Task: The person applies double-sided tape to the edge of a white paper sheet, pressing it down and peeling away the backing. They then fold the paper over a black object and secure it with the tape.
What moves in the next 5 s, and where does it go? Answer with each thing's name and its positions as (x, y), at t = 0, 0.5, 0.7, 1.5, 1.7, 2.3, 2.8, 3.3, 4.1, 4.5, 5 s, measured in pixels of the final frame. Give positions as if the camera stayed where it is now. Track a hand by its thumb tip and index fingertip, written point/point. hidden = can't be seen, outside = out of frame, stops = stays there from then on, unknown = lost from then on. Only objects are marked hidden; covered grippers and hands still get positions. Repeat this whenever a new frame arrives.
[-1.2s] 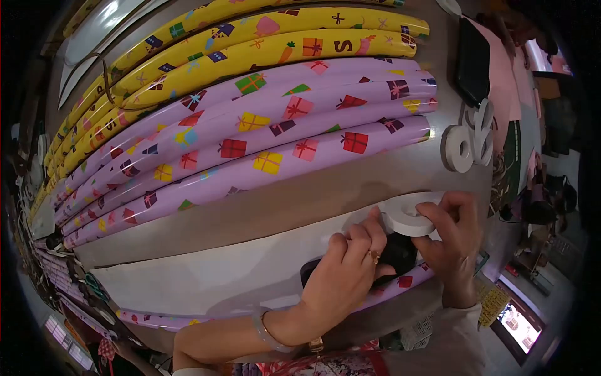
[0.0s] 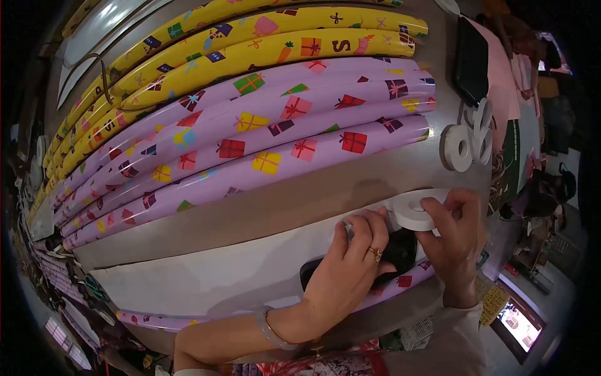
white double-sided tape roll: (419, 210) (418, 208) (419, 208) (422, 206) (422, 206) (427, 204) (429, 203) (431, 202) (436, 199) (438, 198) (440, 195)
right hand: (426, 226)/(428, 202) (415, 217)/(424, 193) (419, 214)/(425, 199) (427, 215)/(428, 199) (431, 215)/(431, 199) (434, 216)/(432, 196) (439, 214)/(435, 194) (443, 214)/(436, 192) (446, 209)/(442, 194) (453, 214)/(442, 184) (451, 211)/(441, 179)

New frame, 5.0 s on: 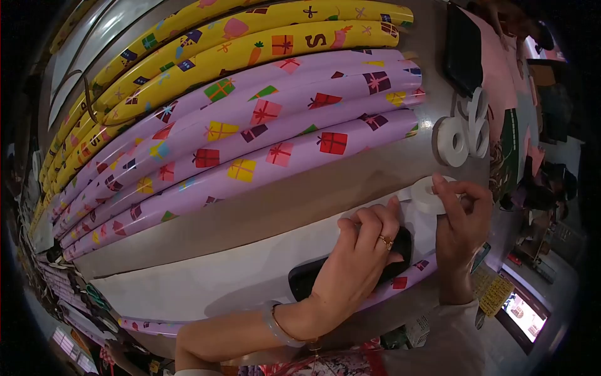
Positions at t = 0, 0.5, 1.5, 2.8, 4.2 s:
white double-sided tape roll: (434, 194) (434, 193) (441, 190) (447, 189) (448, 188)
left hand: (389, 251)/(387, 199) (390, 253)/(390, 196) (399, 252)/(396, 194) (410, 254)/(398, 198) (414, 250)/(407, 194)
right hand: (446, 210)/(433, 177) (448, 207)/(434, 175) (444, 197)/(436, 173) (448, 196)/(461, 169) (445, 196)/(467, 164)

